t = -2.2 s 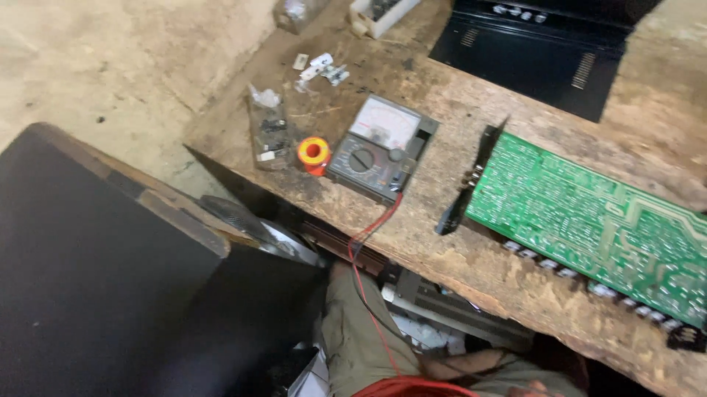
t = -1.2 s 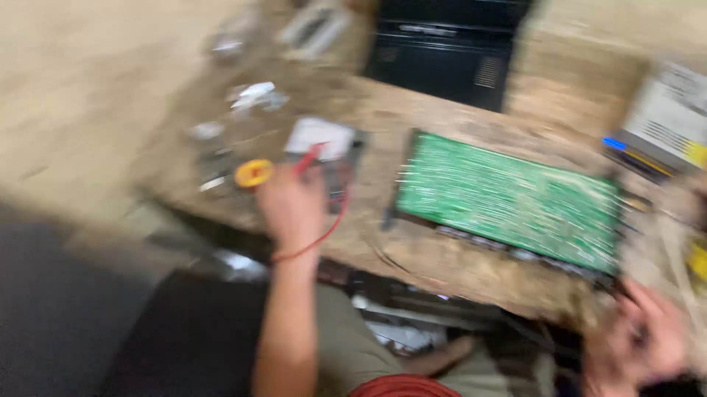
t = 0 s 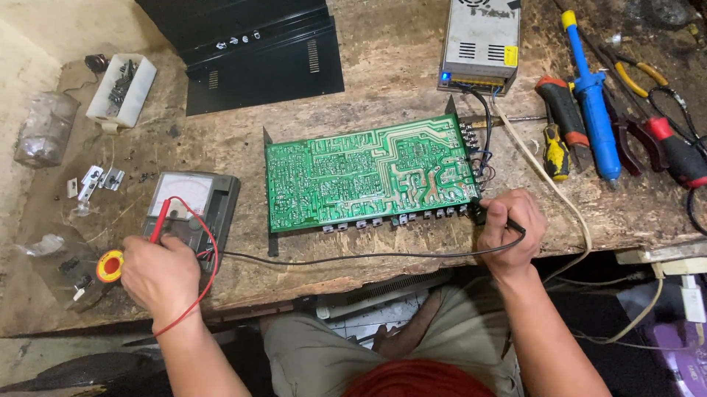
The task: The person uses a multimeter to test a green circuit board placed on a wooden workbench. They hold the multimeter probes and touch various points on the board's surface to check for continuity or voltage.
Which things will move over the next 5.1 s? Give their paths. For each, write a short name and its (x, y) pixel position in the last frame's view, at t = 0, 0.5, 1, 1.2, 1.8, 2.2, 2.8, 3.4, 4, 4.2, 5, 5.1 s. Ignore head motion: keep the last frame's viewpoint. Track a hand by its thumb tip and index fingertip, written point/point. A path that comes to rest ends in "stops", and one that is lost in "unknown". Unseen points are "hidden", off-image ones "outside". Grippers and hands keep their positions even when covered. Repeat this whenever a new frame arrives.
red multimeter probe: (160, 223) (144, 226) (242, 278) (385, 238) (424, 231) (427, 225) (428, 223) (426, 229) (423, 229) (421, 230) stops
left hand: (163, 239)/(151, 250) (163, 236)/(156, 249) (237, 289)/(259, 265) (403, 227)/(397, 217) (438, 217)/(434, 206) (437, 212)/(434, 204) (434, 210)/(432, 201) (433, 213)/(427, 205) (424, 211)/(421, 207) (423, 211)/(421, 209) (405, 217)/(410, 216) (412, 221)/(415, 212)
right hand: (501, 207)/(490, 211) (497, 201)/(484, 211) (495, 200)/(483, 209) (491, 199)/(480, 209) (487, 201)/(477, 209) (490, 204)/(480, 214) (496, 207)/(487, 210) (501, 203)/(496, 213) (499, 200)/(492, 210) (494, 201)/(488, 207) unknown

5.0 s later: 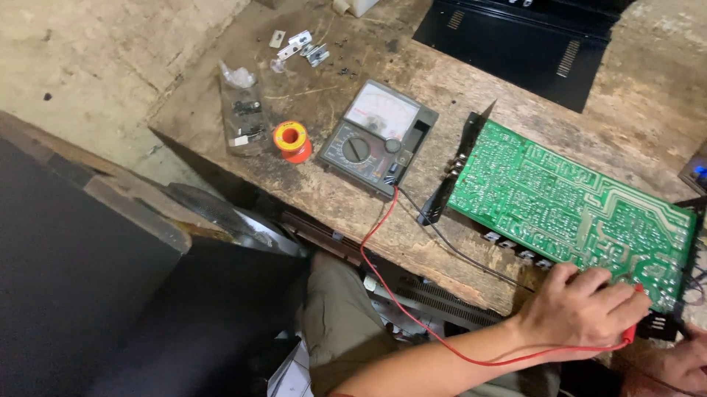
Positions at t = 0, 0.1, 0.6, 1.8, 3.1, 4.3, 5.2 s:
red multimeter probe: (633, 319) (634, 323) (674, 228) (686, 221) (671, 229) (691, 234) (680, 236)
black multimeter probe: outside outside (701, 360) (706, 370) (688, 368) (699, 371) (683, 375)
left hand: (636, 297)/(637, 298) (637, 304)/(645, 298) (706, 241)/outside (694, 230)/(701, 232) (681, 239)/(672, 241) (701, 242)/outside (689, 243)/(695, 243)

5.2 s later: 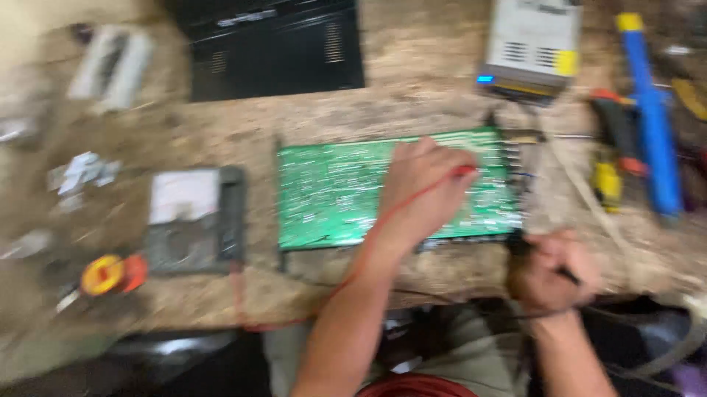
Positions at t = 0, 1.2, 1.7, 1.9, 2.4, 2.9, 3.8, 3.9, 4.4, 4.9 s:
red multimeter probe: (465, 170) (470, 168) (470, 169) (469, 169) (471, 169) (480, 170) (465, 165) stops
black multimeter probe: (558, 268) (561, 266) (562, 267) (561, 266) (559, 266) (566, 255) (566, 269) stops
right hand: (549, 243)/(544, 248) (556, 244)/(536, 240) (552, 239)/(534, 249) (554, 240)/(533, 249) (551, 239)/(532, 249) (563, 233)/(546, 240) (557, 241)/(539, 250) stops

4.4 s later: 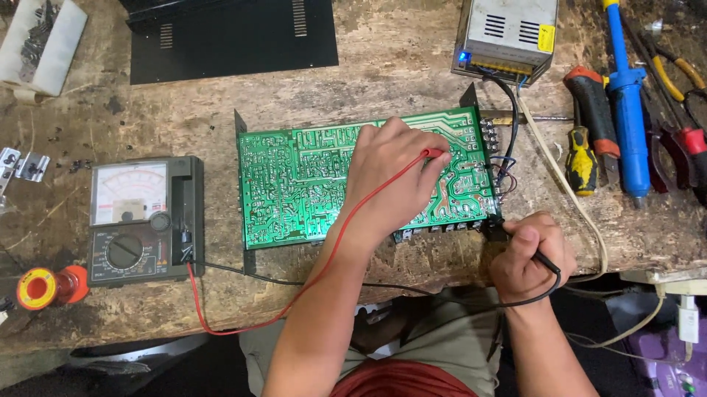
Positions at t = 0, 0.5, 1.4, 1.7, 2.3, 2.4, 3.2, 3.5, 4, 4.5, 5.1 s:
red multimeter probe: (433, 153) (434, 153) (439, 152) (433, 153) (435, 154) (435, 154) (447, 160) (454, 159) (438, 156) stops

